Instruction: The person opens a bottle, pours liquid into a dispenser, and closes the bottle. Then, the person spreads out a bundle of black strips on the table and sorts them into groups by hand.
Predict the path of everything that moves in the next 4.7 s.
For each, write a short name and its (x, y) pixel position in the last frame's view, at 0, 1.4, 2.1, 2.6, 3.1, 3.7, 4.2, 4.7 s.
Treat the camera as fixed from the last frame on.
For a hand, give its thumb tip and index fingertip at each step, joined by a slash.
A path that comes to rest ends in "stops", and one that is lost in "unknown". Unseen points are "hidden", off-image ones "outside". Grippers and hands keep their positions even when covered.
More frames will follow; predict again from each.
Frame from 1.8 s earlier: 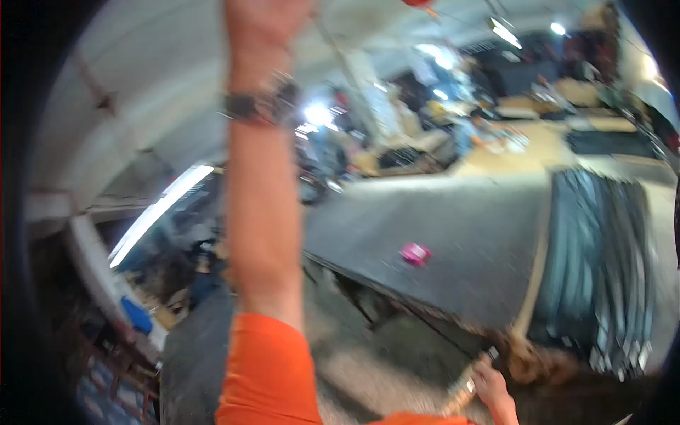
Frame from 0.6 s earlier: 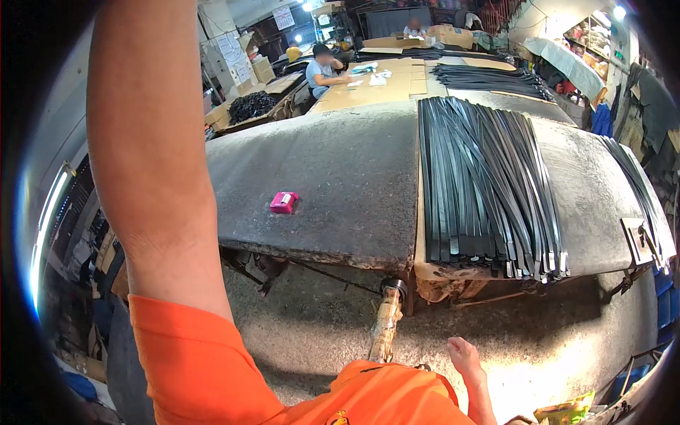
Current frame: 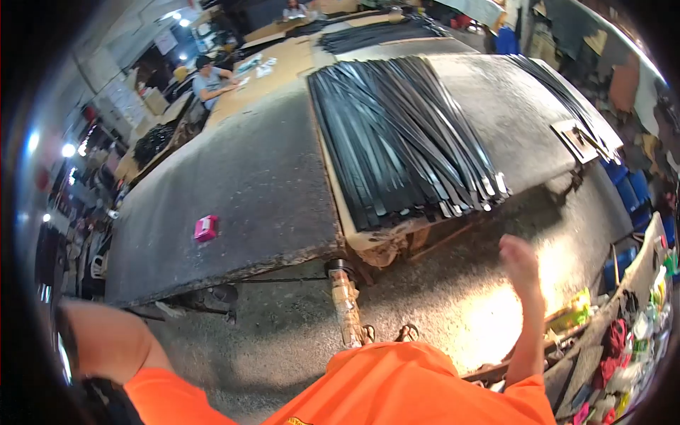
right hand: (504, 251)/(505, 240) (560, 265)/(561, 258) (534, 207)/(533, 205) (535, 168)/(531, 169) (499, 157)/(495, 157) (502, 153)/(496, 158) (511, 151)/(505, 156) (511, 153)/(506, 158)

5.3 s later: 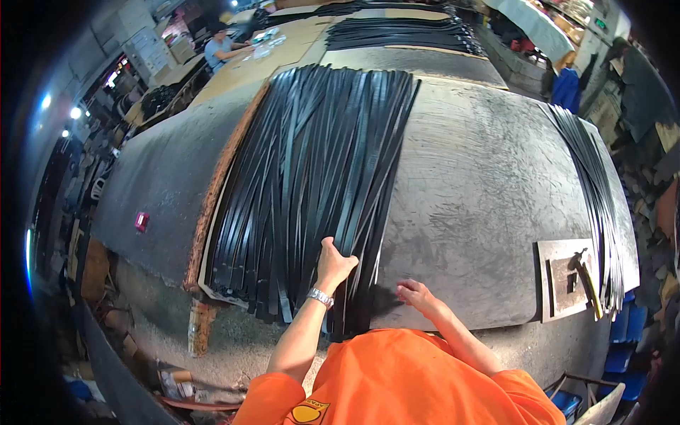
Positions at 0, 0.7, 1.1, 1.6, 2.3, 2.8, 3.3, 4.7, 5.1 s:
bundle of black strips: (372, 191) (365, 201) (369, 209) (369, 208) (377, 208) (371, 207) (373, 203) (380, 193) (395, 209)
left hand: (352, 257)/(328, 239) (357, 282)/(326, 266) (343, 279)/(324, 266) (359, 274)/(334, 263) (361, 262)/(336, 253) (343, 263)/(319, 252) (359, 251)/(332, 240) (376, 246)/(379, 254) (393, 254)/(373, 264)
right hand: (397, 286)/(395, 283) (345, 265)/(349, 260) (369, 279)/(372, 272) (373, 271)/(374, 271) (395, 274)/(393, 274) (393, 272)/(392, 273) (385, 266)/(387, 271) (392, 247)/(398, 254) (411, 250)/(411, 257)

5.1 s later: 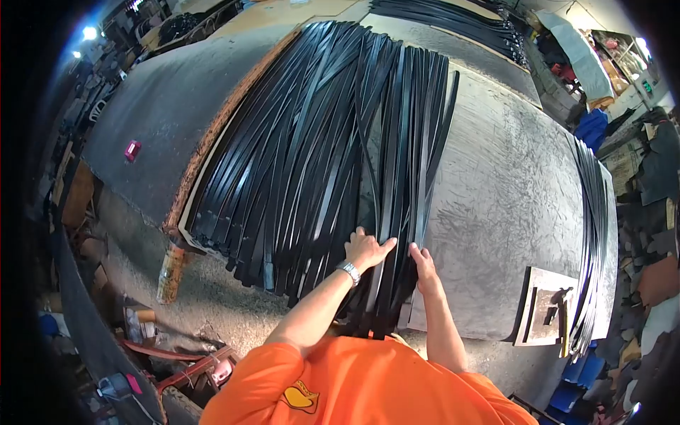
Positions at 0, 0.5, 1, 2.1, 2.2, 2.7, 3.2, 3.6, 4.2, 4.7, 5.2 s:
bundle of black strips: (402, 191) (394, 193) (394, 190) (403, 182) (404, 179) (398, 184) (425, 259) outside hidden hidden hidden
left hand: (396, 243)/(370, 246) (346, 215)/(335, 202) (361, 210)/(353, 210) (383, 209)/(394, 225) (388, 208)/(394, 222) (390, 207)/(397, 213) (421, 312)/(444, 259) unknown
right hand: (414, 243)/(411, 249) (414, 244)/(409, 249) (417, 245)/(409, 248) (420, 227)/(408, 230) (416, 218)/(416, 228) (400, 223)/(407, 216) (429, 307)/(463, 267) outside/(586, 368) outside unknown

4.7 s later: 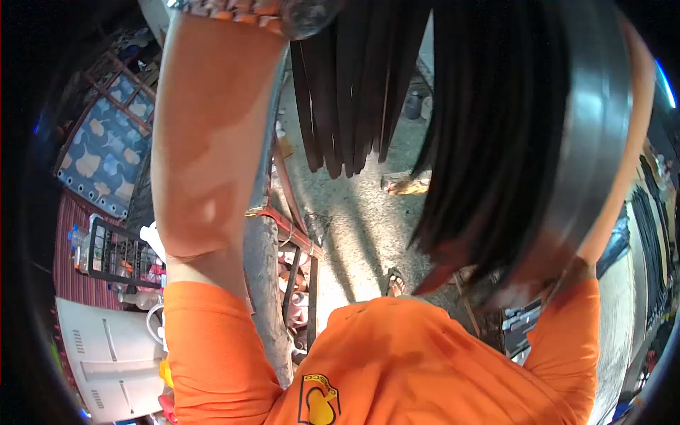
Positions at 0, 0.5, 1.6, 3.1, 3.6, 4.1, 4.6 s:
bundle of black strips: (510, 117) (369, 6) outside outside (415, 12) (412, 10) (418, 18)
right hand: (573, 66)/(559, 38) outside outside outside (393, 4)/(400, 12) (382, 1)/(382, 8) (378, 1)/(380, 7)

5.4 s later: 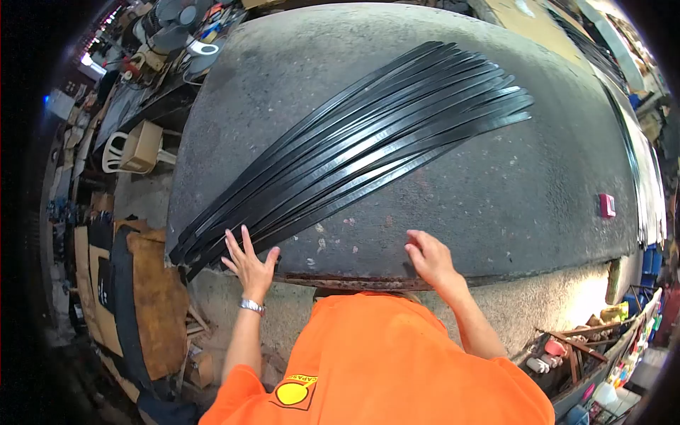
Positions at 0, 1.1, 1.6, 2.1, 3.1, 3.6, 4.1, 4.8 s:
bundle of black strips: (356, 143) (325, 148) (332, 150) (333, 149) (351, 134) stops
single black strip: hidden hidden hidden hidden (376, 145) (384, 151) (389, 161) (428, 162)
left hand: (273, 246)/(240, 226) (279, 164)/(275, 155) (305, 161)/(301, 151) (308, 162)/(303, 152) (318, 223)/(312, 201) (311, 226)/(303, 206) (321, 250)/(313, 229) (324, 270)/(317, 248)
right hand: (408, 248)/(410, 234) (373, 262)/(376, 241) (371, 256)/(374, 238) (371, 256)/(376, 238) (392, 167)/(387, 165) (377, 179)/(364, 192) (406, 140)/(401, 140) (472, 128)/(471, 125)

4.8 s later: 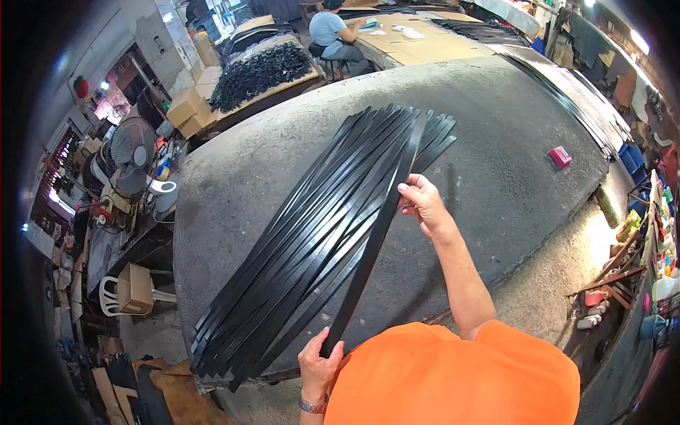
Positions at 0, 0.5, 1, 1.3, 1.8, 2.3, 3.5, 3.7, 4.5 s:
single black strip: (380, 228) (388, 226) (392, 226) (395, 224) (399, 222) (376, 236) (381, 224) stops
left hand: (341, 345)/(327, 331) (345, 346)/(331, 330) (347, 348)/(332, 331) (347, 349)/(331, 332) (332, 366)/(318, 348) (346, 334)/(334, 319) stops
right hand: (401, 185)/(401, 181) (408, 182)/(410, 178) (415, 182)/(414, 179) (419, 178)/(418, 175) (440, 130)/(441, 125) (429, 214)/(428, 210) (423, 238)/(421, 235) stops

